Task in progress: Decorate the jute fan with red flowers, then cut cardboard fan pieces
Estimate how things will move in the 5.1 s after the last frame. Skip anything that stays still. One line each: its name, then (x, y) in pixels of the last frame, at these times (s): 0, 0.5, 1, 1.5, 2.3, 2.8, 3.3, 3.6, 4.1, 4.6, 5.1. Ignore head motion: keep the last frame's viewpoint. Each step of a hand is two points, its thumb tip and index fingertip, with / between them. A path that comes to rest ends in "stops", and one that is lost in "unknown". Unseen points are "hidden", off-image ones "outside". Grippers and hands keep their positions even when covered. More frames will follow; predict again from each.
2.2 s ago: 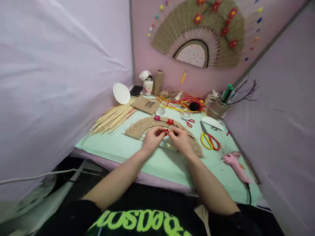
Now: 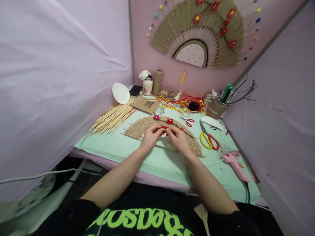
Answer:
left hand: (165, 129)/(165, 128) (165, 128)/(164, 129) (164, 132)/(166, 131) (165, 127)/(166, 125) (165, 129)/(166, 128) (165, 131)/(166, 129) (166, 132)/(168, 130) (166, 130)/(168, 128) (165, 133)/(168, 132) (166, 132)/(168, 133) (164, 134)/(170, 135)
right hand: (166, 129)/(166, 134) (166, 130)/(166, 133) (167, 130)/(167, 133) (172, 125)/(172, 129) (167, 129)/(167, 129) (168, 129)/(167, 132) (169, 129)/(168, 132) (170, 127)/(169, 130) (169, 127)/(170, 133) (169, 127)/(169, 132) (168, 130)/(169, 133)

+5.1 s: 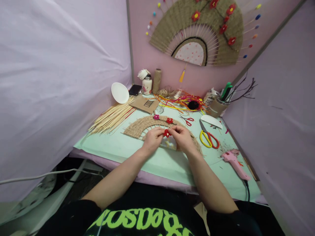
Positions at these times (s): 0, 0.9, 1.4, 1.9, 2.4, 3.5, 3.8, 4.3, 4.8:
left hand: (163, 133)/(170, 134) (164, 130)/(166, 133) (164, 131)/(167, 134) (163, 129)/(165, 131) (167, 133)/(167, 135) stops

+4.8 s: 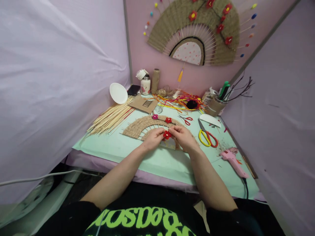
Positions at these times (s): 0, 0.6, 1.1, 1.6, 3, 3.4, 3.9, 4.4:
small red flower: (167, 135) (164, 131) (164, 129) (163, 128) (164, 133) (164, 132) (162, 130) (161, 129)
left hand: (167, 134)/(168, 138) (165, 130)/(167, 132) (166, 129)/(166, 131) (163, 129)/(165, 130) (165, 130)/(164, 131) (164, 129)/(163, 131) (163, 126)/(160, 128) (163, 125)/(159, 126)
right hand: (168, 128)/(169, 133) (168, 127)/(169, 133) (167, 128)/(167, 133) (164, 130)/(165, 133) (166, 131)/(165, 134) (166, 130)/(166, 132) (227, 139)/(226, 138) (200, 136)/(194, 133)

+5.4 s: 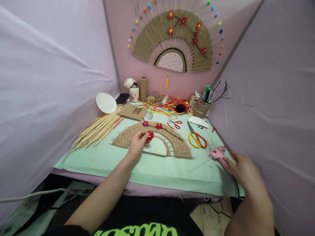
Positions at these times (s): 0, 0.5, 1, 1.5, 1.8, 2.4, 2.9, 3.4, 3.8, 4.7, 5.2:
small red flower: (150, 136) (149, 136) (147, 134) (146, 136) (146, 137) (147, 137) (147, 137) (146, 136) (147, 137) (154, 140) (166, 137)
pink hot glue gun: (219, 155) (219, 155) (224, 149) (171, 153) (163, 153) (164, 153) (165, 152) (164, 154) (206, 150) (226, 158) (236, 162)
left hand: (150, 133)/(148, 134) (150, 132)/(147, 133) (148, 132)/(145, 132) (149, 135)/(147, 135) (149, 134)/(148, 136) (150, 135)/(150, 136) (150, 136)/(150, 136) (149, 135)/(148, 135) (150, 136)/(148, 135) (155, 138)/(153, 139) (165, 135)/(163, 135)
right hand: (221, 154)/(224, 151) (218, 157)/(221, 159) (223, 151)/(212, 149) (177, 157)/(168, 156) (171, 158)/(163, 158) (171, 158)/(164, 160) (171, 158)/(165, 160) (171, 159)/(165, 162) (206, 154)/(200, 152) unknown

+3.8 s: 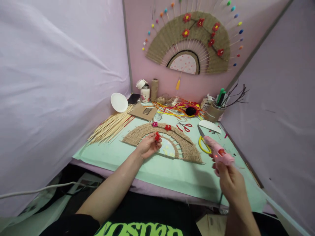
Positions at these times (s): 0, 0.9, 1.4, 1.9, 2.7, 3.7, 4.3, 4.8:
small red flower: (157, 137) (163, 141) (175, 138) (179, 134) (171, 118) (178, 130) stops
pink hot glue gun: (220, 155) (237, 164) (249, 170) stops
left hand: (160, 136)/(157, 135) (164, 138)/(162, 140) (174, 136)/(173, 137) (177, 131)/(178, 132) (170, 116)/(169, 117) (178, 127)/(178, 127) stops

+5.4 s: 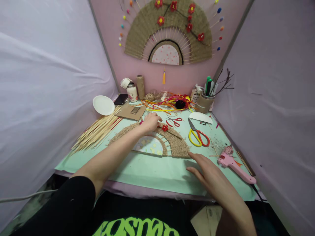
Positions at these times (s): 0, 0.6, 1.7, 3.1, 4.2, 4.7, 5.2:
left hand: (160, 124)/(161, 122) (151, 146)/(155, 142) (153, 150)/(156, 147) stops
right hand: (190, 165)/(186, 153) (172, 126)/(169, 126) (167, 129)/(167, 129) (166, 128)/(166, 128) (167, 126)/(167, 126) (171, 126)/(166, 125) (169, 128)/(166, 128)

